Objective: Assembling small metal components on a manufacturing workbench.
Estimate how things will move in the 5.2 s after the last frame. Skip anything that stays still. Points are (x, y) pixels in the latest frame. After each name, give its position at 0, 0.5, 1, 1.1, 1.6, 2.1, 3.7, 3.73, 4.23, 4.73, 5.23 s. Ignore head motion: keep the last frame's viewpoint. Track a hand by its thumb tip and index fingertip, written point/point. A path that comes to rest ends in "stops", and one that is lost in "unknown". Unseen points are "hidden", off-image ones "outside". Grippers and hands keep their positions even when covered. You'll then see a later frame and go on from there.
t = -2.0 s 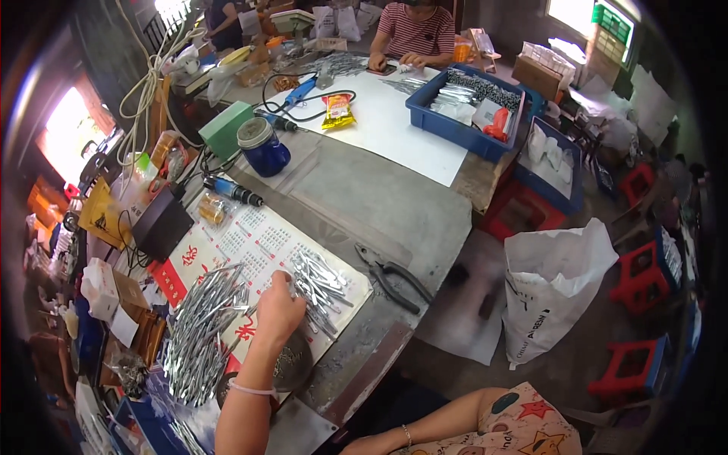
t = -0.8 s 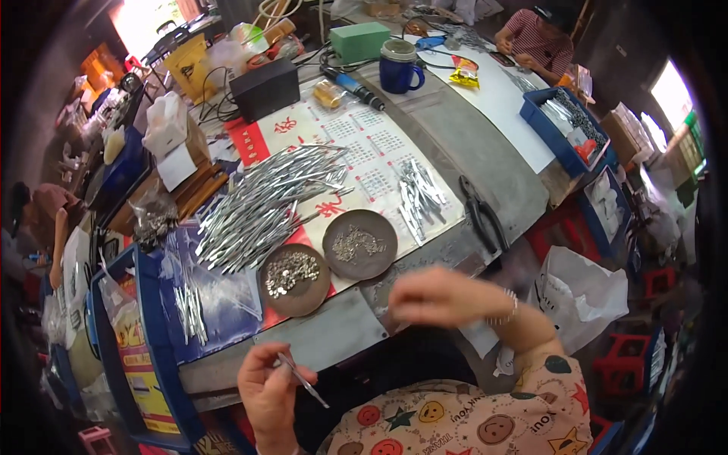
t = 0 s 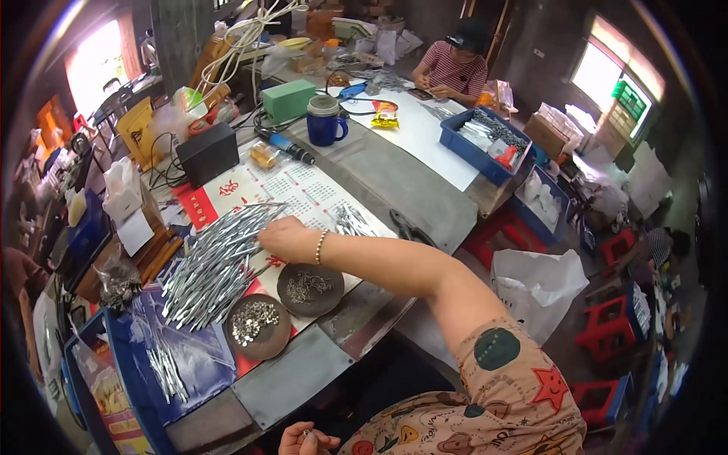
slim silver metal strip: (307, 433) (317, 421) (345, 398) (334, 402) (330, 408) (341, 411) (343, 425) (341, 423) stops
left hand: (314, 436)/(310, 423) (313, 423)/(319, 409) (336, 408)/(344, 406) (328, 413)/(337, 414) (326, 414)/(336, 417) (315, 424)/(334, 423) (340, 435)/(347, 434) (342, 429)/(349, 428) (345, 420)/(345, 425) (349, 437)/(346, 433) (346, 426)/(345, 423)
right hand: (278, 247)/(276, 245) (336, 284)/(330, 281) (342, 397)/(349, 390) (332, 401)/(341, 392) (331, 403)/(330, 403) (342, 404)/(349, 396) (344, 427)/(344, 424) (344, 421)/(345, 418) (330, 408)/(353, 405) (348, 428)/(353, 422) (330, 408)/(353, 412)

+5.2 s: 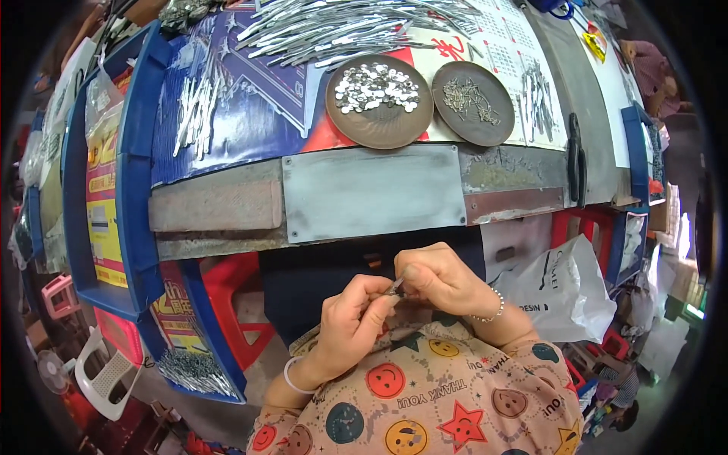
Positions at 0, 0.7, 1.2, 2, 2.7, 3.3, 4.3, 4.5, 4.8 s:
slim silver metal strip: (395, 288) (390, 297) (366, 278) (335, 254) (370, 265) (334, 286) (366, 299) (372, 301) (364, 292)
left hand: (389, 298)/(388, 293) (387, 301)/(385, 298) (320, 252)/(321, 251) (335, 261)/(337, 262) (368, 287)/(367, 260) (336, 304)/(334, 279) unknown
right hand: (402, 270)/(413, 287) (387, 282)/(403, 295) (377, 278)/(377, 279) (366, 298)/(366, 287) (378, 286)/(380, 268) unknown

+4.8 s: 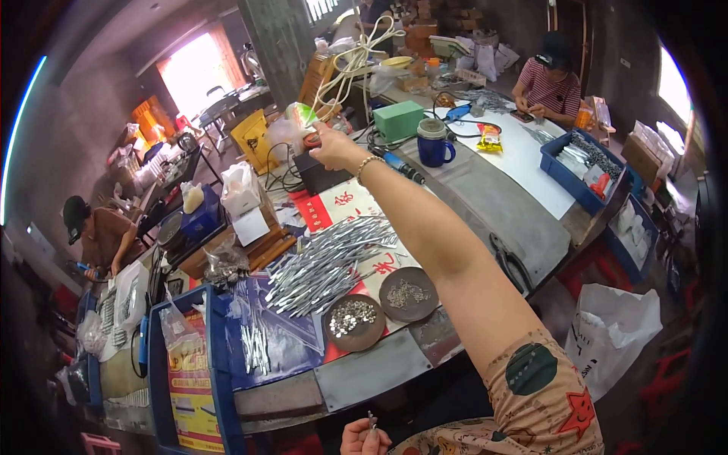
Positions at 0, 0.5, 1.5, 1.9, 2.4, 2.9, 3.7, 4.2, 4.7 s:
slim silver metal strip: (372, 422) (368, 411) (377, 413) (361, 419) hidden hidden (380, 416) (368, 416) (248, 347)
left hand: (377, 430)/(374, 418) (372, 426)/(363, 413) (382, 429)/(371, 418) (370, 435)/(364, 427) (372, 432)/(368, 425) (379, 433)/(374, 425) (375, 430)/(377, 423) (355, 428)/(362, 418) (249, 350)/(246, 347)
right hand: (318, 151)/(322, 122) (390, 425)/(380, 414) (371, 419)/(381, 418) (362, 427)/(366, 415) (367, 420)/(368, 405) (373, 421)/(376, 407) (376, 400)/(392, 417) (369, 412)/(377, 421) (371, 442)/(379, 438)

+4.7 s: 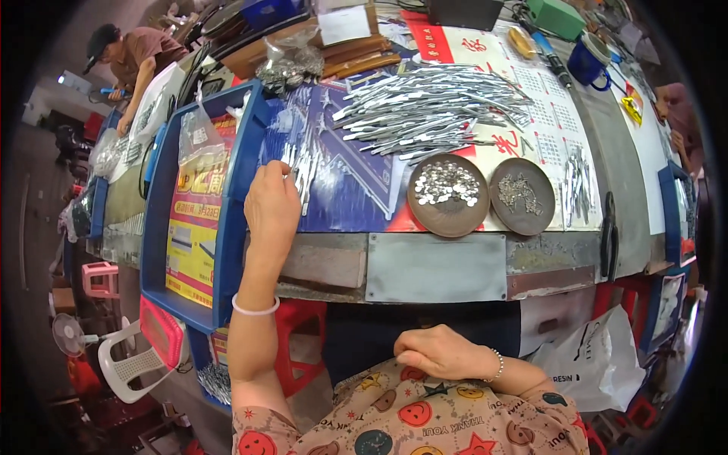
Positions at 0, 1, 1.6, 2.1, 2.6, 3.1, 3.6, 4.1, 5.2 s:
slim silver metal strip: hidden hidden (562, 176) hidden hidden hidden hidden (426, 306) hidden
left hand: (288, 179)/(284, 173) (561, 171)/(561, 168) (554, 178)/(555, 166) (570, 291)/(570, 280) outside outside outside (447, 303)/(459, 283) (468, 329)/(461, 323)
right hand: (399, 360)/(405, 353) (442, 356)/(436, 346) (481, 357)/(474, 346) (555, 224)/(559, 217) (558, 210)/(562, 205) (559, 214)/(565, 211) (565, 257)/(567, 250) (524, 211)/(520, 196) unknown

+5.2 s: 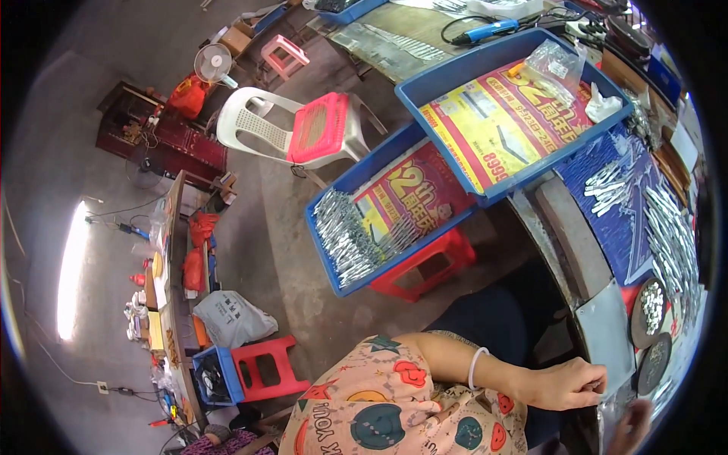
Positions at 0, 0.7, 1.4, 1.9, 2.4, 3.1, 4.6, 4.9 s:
slim silver metal strip: hidden hidden (580, 412) (586, 398) (578, 410) (568, 395) (545, 405) (545, 335)
left hand: (593, 399)/(590, 392) (587, 390)/(579, 384) (571, 407)/(565, 404) (576, 407)/(568, 405) (572, 403)/(566, 405) (561, 386)/(557, 390) (538, 405)/(538, 402) (536, 339)/(534, 339)

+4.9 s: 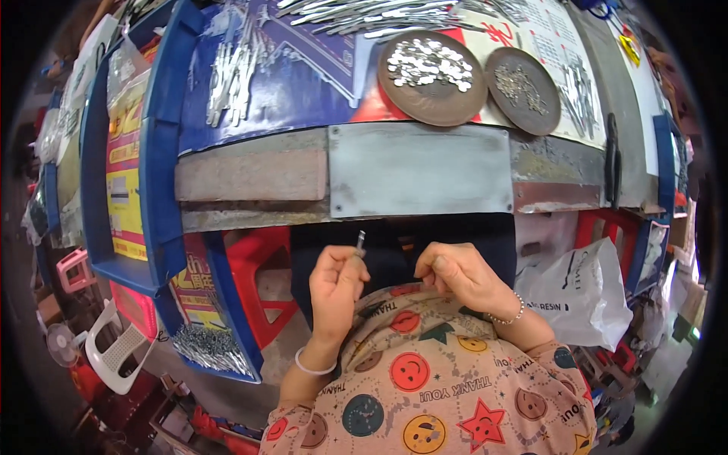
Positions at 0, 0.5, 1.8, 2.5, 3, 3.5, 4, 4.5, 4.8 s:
slim silver metal strip: (361, 242) hidden (399, 260) (208, 70) hidden hidden hidden hidden hidden
left hand: (356, 259)/(358, 257) (327, 229)/(325, 230) (396, 291)/(391, 266) (204, 79)/(199, 69) outside unknown
right hand: (432, 260)/(426, 278) (396, 284)/(401, 278) (395, 273)/(406, 273) (405, 284)/(408, 271) (390, 304)/(395, 289) (390, 310)/(395, 297) (401, 300)/(405, 287) (584, 143)/(584, 139) (571, 121)/(574, 114)

